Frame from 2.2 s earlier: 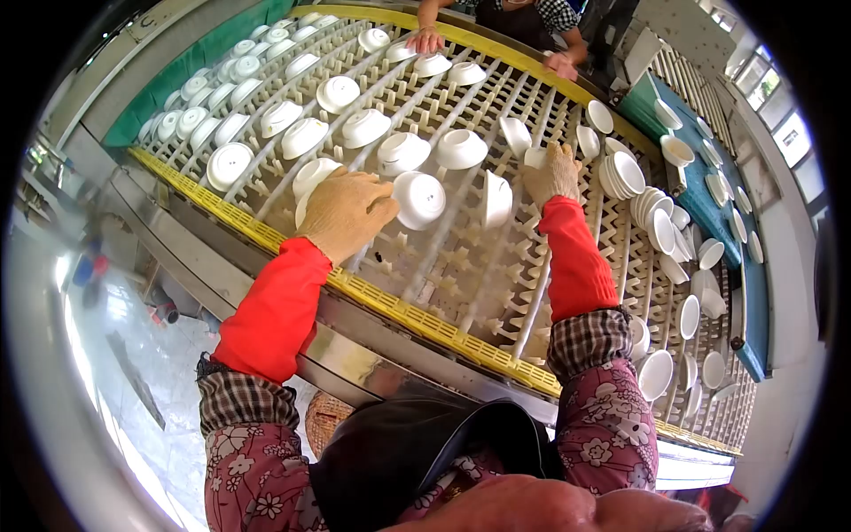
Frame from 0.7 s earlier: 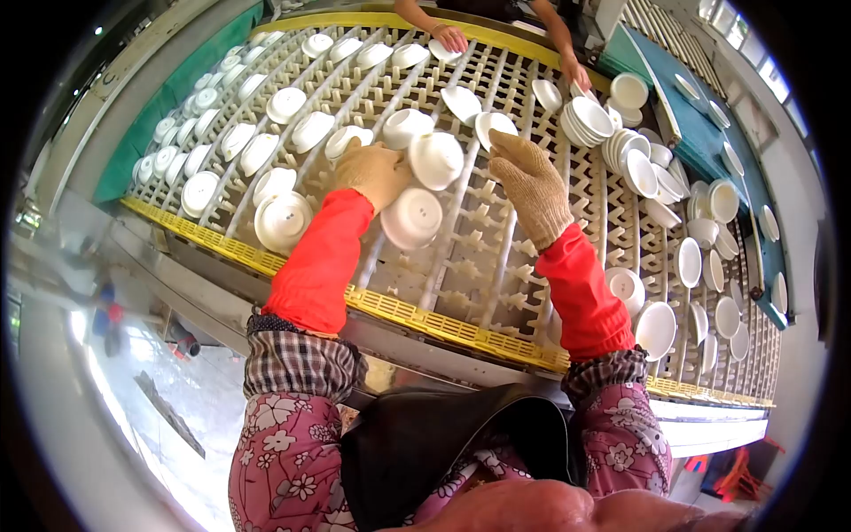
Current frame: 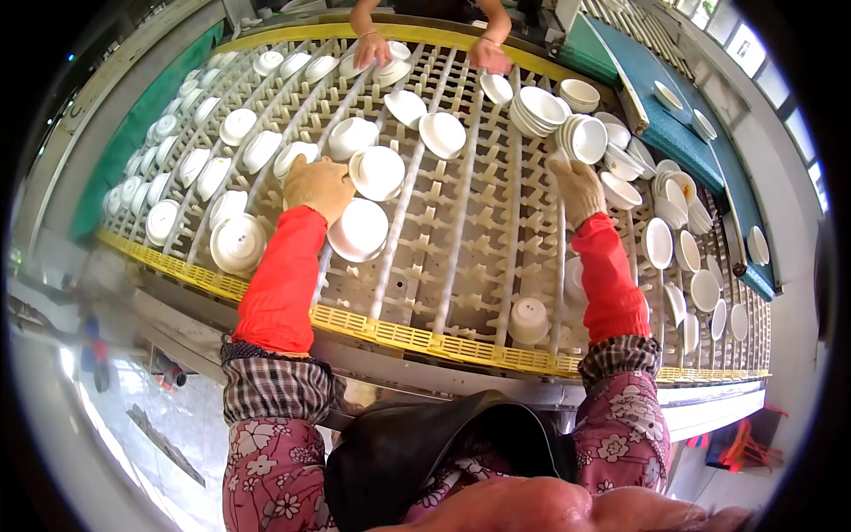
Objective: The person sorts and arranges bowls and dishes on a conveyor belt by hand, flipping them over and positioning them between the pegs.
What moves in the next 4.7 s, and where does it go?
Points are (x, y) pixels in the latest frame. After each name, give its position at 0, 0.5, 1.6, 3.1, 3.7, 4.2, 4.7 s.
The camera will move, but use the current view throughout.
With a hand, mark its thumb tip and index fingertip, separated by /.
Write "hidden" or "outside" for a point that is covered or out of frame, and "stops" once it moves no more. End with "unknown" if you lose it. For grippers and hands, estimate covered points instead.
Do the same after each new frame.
white bowl: hidden hidden hidden (544, 272) (543, 258) (520, 240) (553, 249)
left hand: (345, 177)/(343, 181) (346, 178)/(339, 179) (465, 229)/(450, 177) (466, 218)/(446, 202) (520, 298)/(536, 275) (484, 252)/(475, 244) (548, 245)/(570, 210)
right hand: (549, 163)/(552, 164) (547, 158)/(554, 150) (564, 145)/(585, 140) (567, 191)/(556, 186) (604, 310)/(619, 304) (611, 318)/(622, 307) (629, 301)/(634, 301)

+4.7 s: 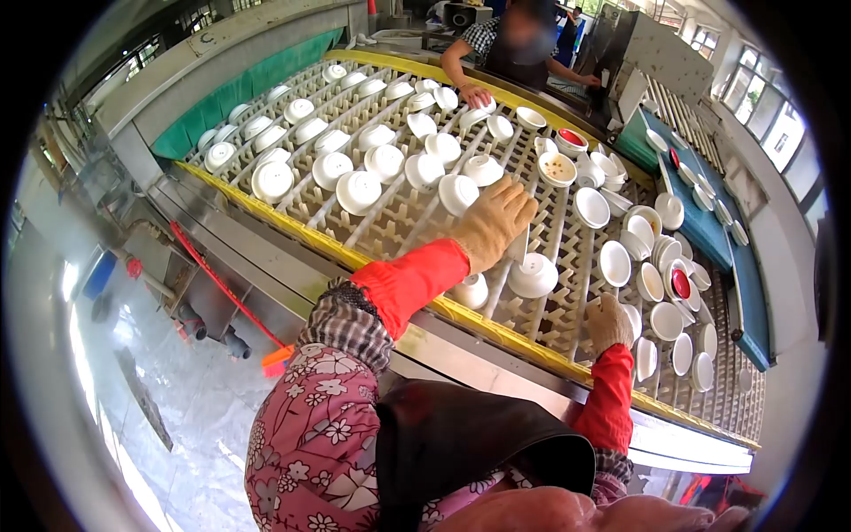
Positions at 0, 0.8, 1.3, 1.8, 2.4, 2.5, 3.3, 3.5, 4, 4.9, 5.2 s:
white bowl: (592, 207) (592, 207) (592, 207) (592, 207) (592, 207) (592, 207) (592, 207) (592, 207) (572, 200) (571, 198) (549, 192)
white bowl: (614, 263) (614, 263) (614, 263) (614, 263) (602, 252) (569, 254) (508, 224) (534, 226) stops
left hand: (511, 228)/(530, 202) (327, 177)/(318, 160) (311, 179)/(299, 175) (504, 247)/(513, 223) (586, 267)/(580, 257) (568, 256)/(566, 241) (480, 216)/(470, 210) (558, 231)/(556, 218) (563, 204)/(560, 197) (570, 209)/(565, 208) (548, 185)/(536, 169)
right hand: (590, 305)/(597, 309) (598, 290)/(601, 278) (529, 217)/(521, 212) (612, 314)/(626, 315) (625, 321)/(639, 296) (638, 323)/(645, 295) (618, 296)/(631, 269) (635, 319)/(649, 306) (638, 316)/(647, 312) (637, 324)/(644, 319) (637, 319)/(645, 319)

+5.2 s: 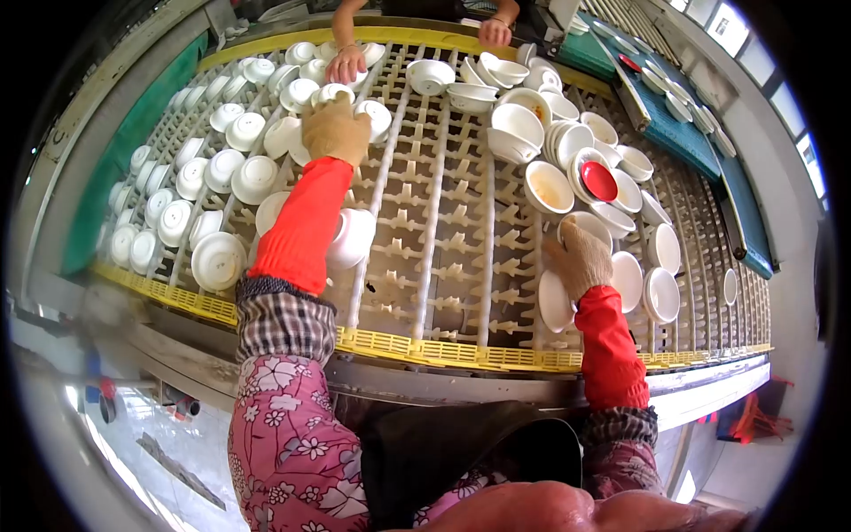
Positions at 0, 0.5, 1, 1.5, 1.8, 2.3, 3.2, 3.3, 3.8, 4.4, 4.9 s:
small red dish: (598, 181) (598, 181) (598, 181) (598, 181) (598, 181) (598, 181) (598, 181) (598, 181) (598, 181) (574, 173) (567, 264)
white bowl with printed logo: hidden hidden hidden hidden hidden hidden hidden hidden hidden (568, 184) (569, 278)
white dish with orange smear: hidden (526, 109) (526, 109) (526, 109) (526, 109) (526, 109) (526, 109) (526, 109) (489, 136) (473, 174) (473, 174)
left hand: (367, 113)/(351, 100) (531, 164)/(508, 158) (342, 149)/(338, 144) (414, 206)/(397, 199) (479, 191)/(472, 168) (417, 122)/(390, 110) (423, 95)/(410, 88) (419, 103)/(405, 95) (452, 167)/(418, 145) (445, 186)/(427, 149) (506, 233)/(497, 183)
right hand: (550, 243)/(564, 239) (553, 241)/(563, 234) (561, 237)/(561, 228) (517, 159)/(515, 143) (533, 224)/(542, 213) (533, 225)/(538, 215) (533, 224)/(539, 219) (534, 224)/(541, 221) (550, 148)/(548, 119) (567, 145)/(572, 127) (583, 238)/(566, 224)

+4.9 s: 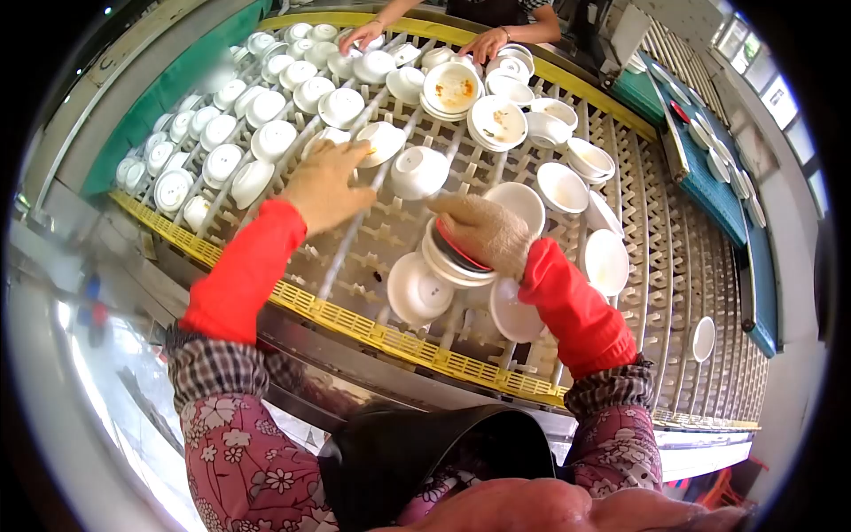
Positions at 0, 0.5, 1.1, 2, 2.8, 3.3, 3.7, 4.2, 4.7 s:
small red dish: (455, 247) (469, 261) (630, 261) (639, 334) stops
white bowl with printed logo: (447, 261) (454, 264) (492, 259) (476, 234) (474, 234) (474, 234) (474, 234) (474, 234) (459, 236)
white bowl with blue pattern: (516, 311) (516, 311) (516, 311) (517, 382) (542, 369) (384, 265) (279, 219) (272, 217) (265, 215)
white bowl with yellow residue: hidden hidden hidden (606, 368) (588, 397) (610, 364) (572, 360) stops
left hand: (364, 193)/(365, 144) (413, 252)/(427, 219) (479, 304)/(477, 282) (471, 275)/(462, 247) (502, 350)/(516, 346) (376, 239)/(383, 225) (274, 193)/(263, 199) (308, 208)/(288, 203) (434, 247)/(418, 213)
right hand: (456, 212)/(444, 195) (458, 305)/(466, 273) (575, 307)/(606, 270) (503, 387)/(510, 340) (574, 354)/(594, 324) (574, 366)/(590, 333) (569, 274)/(567, 243) (523, 203)/(532, 183) (536, 228)/(551, 208)

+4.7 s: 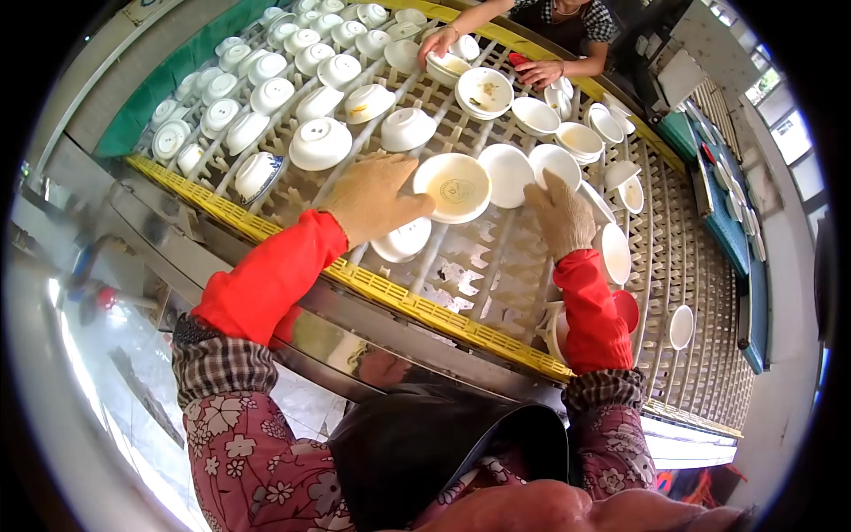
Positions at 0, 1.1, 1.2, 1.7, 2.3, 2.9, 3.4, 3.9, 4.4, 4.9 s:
white bowl with printed logo: (452, 188) (503, 288) (503, 288) (503, 288) (503, 288) (503, 288) (503, 288) (503, 288) (503, 288) (498, 246)
white bowl with yellow residue: (558, 332) (558, 332) (558, 332) (558, 332) (526, 296) (495, 188) (495, 188) (523, 177) stops
white bowl: (505, 174) (487, 161) (494, 158) (338, 157) (326, 148) (326, 148) (326, 148) (326, 148) (326, 148) hidden
white bowl: hidden hidden hidden hidden (602, 270) (602, 270) (586, 252) (555, 180) stops
left hand: (427, 198)/(413, 166) (488, 186)/(484, 180) (487, 180)/(488, 171) (346, 132)/(327, 137) (310, 125)/(307, 123) (428, 209)/(422, 206) (441, 168)/(438, 165) (480, 184)/(476, 168) (493, 213)/(488, 184) (468, 220)/(457, 195)
right hand: (528, 193)/(545, 176) (555, 165)/(570, 146) (557, 188)/(575, 175) (575, 205)/(578, 189) (513, 320)/(519, 297) (545, 222)/(552, 201) (588, 249)/(595, 225) (595, 194)/(606, 193) (586, 202)/(587, 206) (625, 269)/(636, 258)

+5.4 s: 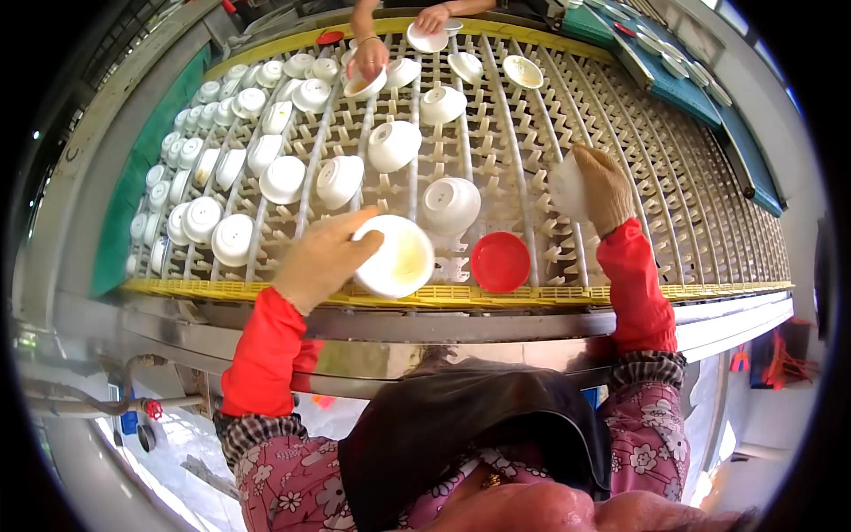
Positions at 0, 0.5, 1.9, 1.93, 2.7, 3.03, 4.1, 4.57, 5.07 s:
white bowl with printed logo: (394, 255) (456, 252) (552, 181) (558, 182) (544, 181) (542, 183) (552, 192) stops
white bowl with brown residue: hidden hidden (500, 248) (496, 247) (328, 200) (328, 200) (328, 200) (329, 192) (382, 236)
small white bowl: (569, 186) (452, 196) stops
left hand: (374, 237)/(372, 218) (405, 247)/(404, 225) (486, 236)/(473, 222) (480, 232)/(466, 217) (406, 162)/(364, 144) (393, 157)/(367, 141) (436, 114)/(415, 115) (360, 213)/(332, 208) (344, 186)/(326, 189)
right hand: (573, 164)/(569, 152) (481, 202)/(472, 188) (567, 165)/(567, 164) (570, 167)/(572, 165) (556, 173)/(558, 176) (556, 174)/(554, 183) (564, 187)/(560, 190) (564, 182)/(557, 188) (575, 179)/(573, 184)

